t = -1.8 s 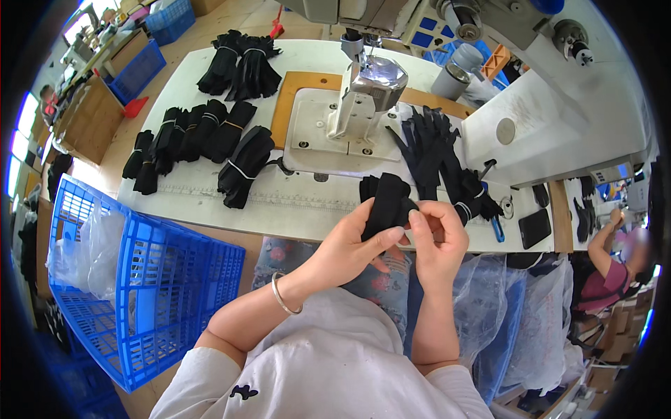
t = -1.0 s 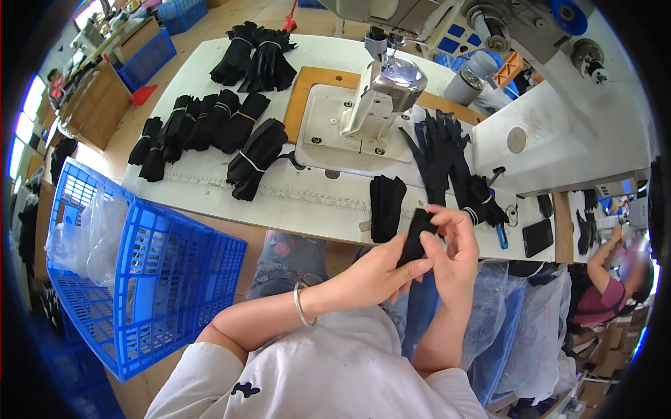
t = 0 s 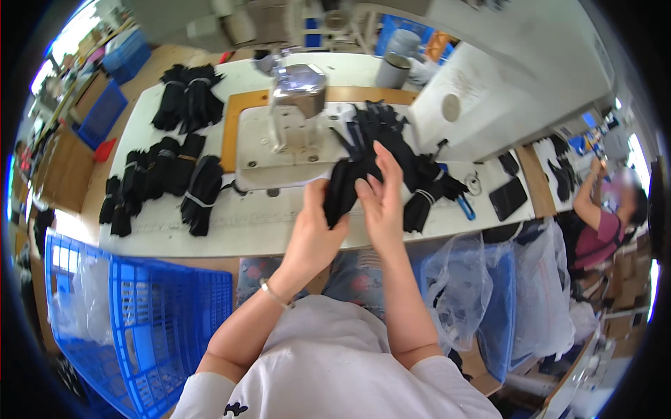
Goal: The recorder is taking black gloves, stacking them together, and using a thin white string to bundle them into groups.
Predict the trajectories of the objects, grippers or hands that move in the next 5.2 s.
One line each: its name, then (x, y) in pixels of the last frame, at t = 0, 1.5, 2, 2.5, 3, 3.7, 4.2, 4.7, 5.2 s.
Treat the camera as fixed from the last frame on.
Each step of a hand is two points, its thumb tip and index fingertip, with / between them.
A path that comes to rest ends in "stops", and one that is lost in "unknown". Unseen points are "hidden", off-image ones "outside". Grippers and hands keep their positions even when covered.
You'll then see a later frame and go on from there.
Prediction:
small bundle of black glove strips: (347, 189) (330, 249) (305, 238) (281, 199) (314, 200) (298, 232) (315, 244) (324, 214) (418, 170)
large bundle of black glove strips: (201, 195) (201, 195) (201, 195) (201, 195) (201, 195) (201, 195) (201, 195) (201, 195) (209, 179)
thin white string: hidden (476, 179) (439, 193) (375, 215) (355, 235) (325, 264) (302, 237) (318, 224) (418, 173)
thin white string: (198, 201) (198, 201) (198, 201) (198, 201) (198, 201) (198, 201) (198, 201) (198, 201) (235, 212)
left hand: (346, 217)/(330, 186) (349, 265)/(348, 243) (326, 252)/(332, 236) (284, 211)/(302, 204) (298, 223)/(304, 188) (278, 244)/(289, 215) (300, 251)/(303, 226) (314, 229)/(315, 212) (226, 203)/(196, 173)
right hand: (357, 184)/(369, 153) (483, 175)/(485, 177) (337, 227)/(339, 222) (363, 190)/(374, 212) (333, 274)/(311, 217) (390, 231)/(345, 201) (348, 287)/(329, 213) (336, 253)/(358, 206) (423, 179)/(443, 151)

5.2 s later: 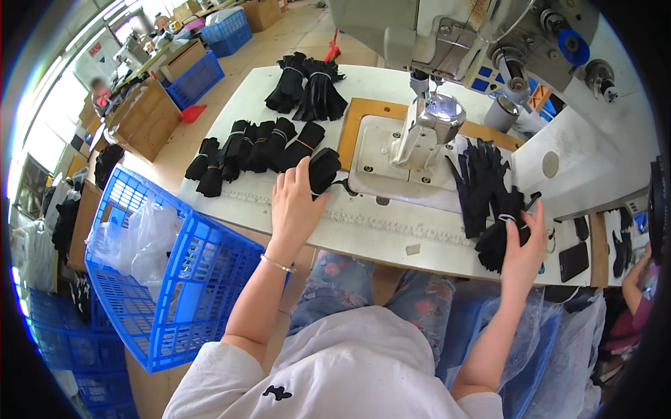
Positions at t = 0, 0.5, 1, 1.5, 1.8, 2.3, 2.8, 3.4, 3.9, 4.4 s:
small bundle of black glove strips: (510, 215) (478, 214) stops
large bundle of black glove strips: (321, 171) (371, 215) (322, 194) (364, 206) (386, 195) (387, 208) (387, 208) (414, 217) (406, 244) (385, 233)
thin white string: (508, 218) (485, 204) stops
thin white string: (347, 209) (380, 229) hidden hidden hidden hidden hidden hidden hidden hidden
left hand: (330, 197)/(308, 162) (368, 216)/(383, 201) (317, 171)/(334, 173) (379, 208)/(376, 193) (393, 214)/(368, 171) (382, 233)/(378, 179) (386, 216)/(372, 193) (332, 190)/(320, 167) (428, 266)/(432, 242) (404, 242)/(411, 234)
right hand: (513, 224)/(535, 203) (403, 243)/(407, 226) (378, 298)/(382, 294) (564, 254)/(574, 242) (386, 239)/(403, 208) (379, 231)/(397, 200) (395, 219)/(400, 195) (414, 224)/(408, 206) (428, 245)/(423, 227) (446, 249)/(445, 241)

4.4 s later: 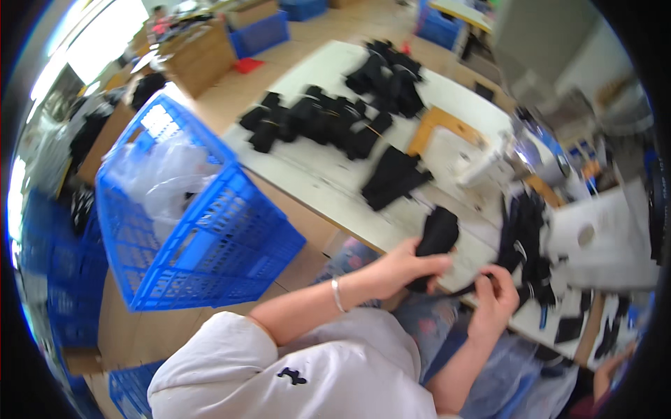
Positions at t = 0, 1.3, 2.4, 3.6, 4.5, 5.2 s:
large bundle of black glove strips: (434, 246) (440, 271) (441, 275) (438, 275) (444, 279) (445, 283)
left hand: (446, 260)/(451, 254) (444, 271)/(447, 263) (448, 269)/(451, 272) (449, 271)/(455, 270) (452, 269)/(457, 276) (451, 275)/(456, 281)
right hand: (478, 279)/(480, 271) (457, 277)/(474, 255) (462, 279)/(473, 264) (463, 288)/(476, 277) (459, 292)/(469, 279) (460, 291)/(470, 277)

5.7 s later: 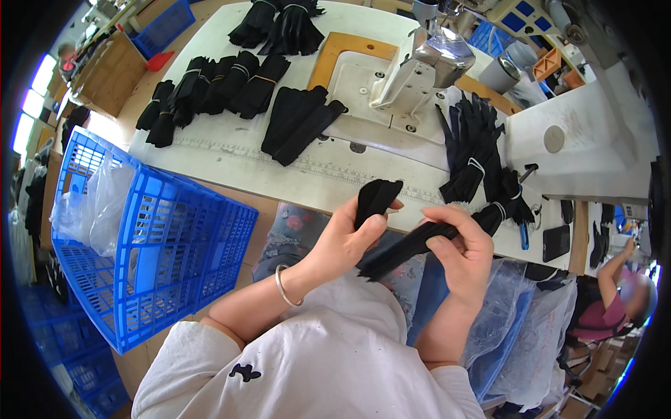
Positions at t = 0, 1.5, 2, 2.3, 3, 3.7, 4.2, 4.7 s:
large bundle of black glove strips: (377, 215) (329, 192) (395, 184) (401, 177) (373, 193) (383, 203) (381, 205) (375, 208)
left hand: (386, 209)/(396, 205) (326, 165)/(357, 174) (397, 199)/(390, 181) (408, 192)/(397, 168) (365, 177)/(388, 206) (368, 189)/(400, 209) (369, 188)/(404, 204) (369, 188)/(397, 201)
right hand: (422, 242)/(430, 210) (407, 167)/(412, 146) (408, 169)/(409, 143) (420, 164)/(422, 137) (388, 193)/(401, 169) (403, 217)/(411, 195) (403, 219)/(414, 210) (410, 232)/(412, 219)

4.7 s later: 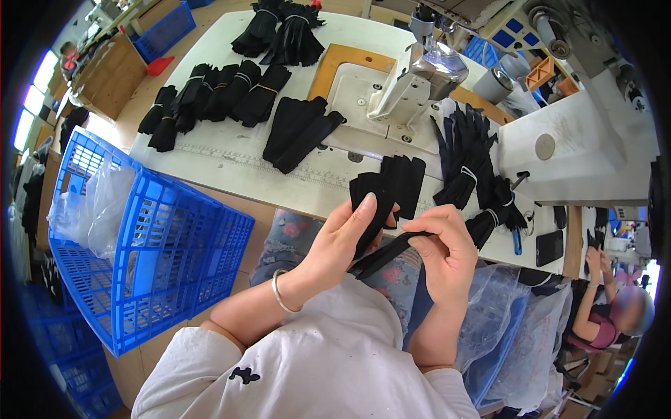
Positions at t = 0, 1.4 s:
large bundle of black glove strips: (372, 215) (388, 222)
left hand: (367, 196)/(394, 209) (382, 208)/(401, 204)
right hand: (406, 238)/(408, 225) (403, 225)/(409, 202)

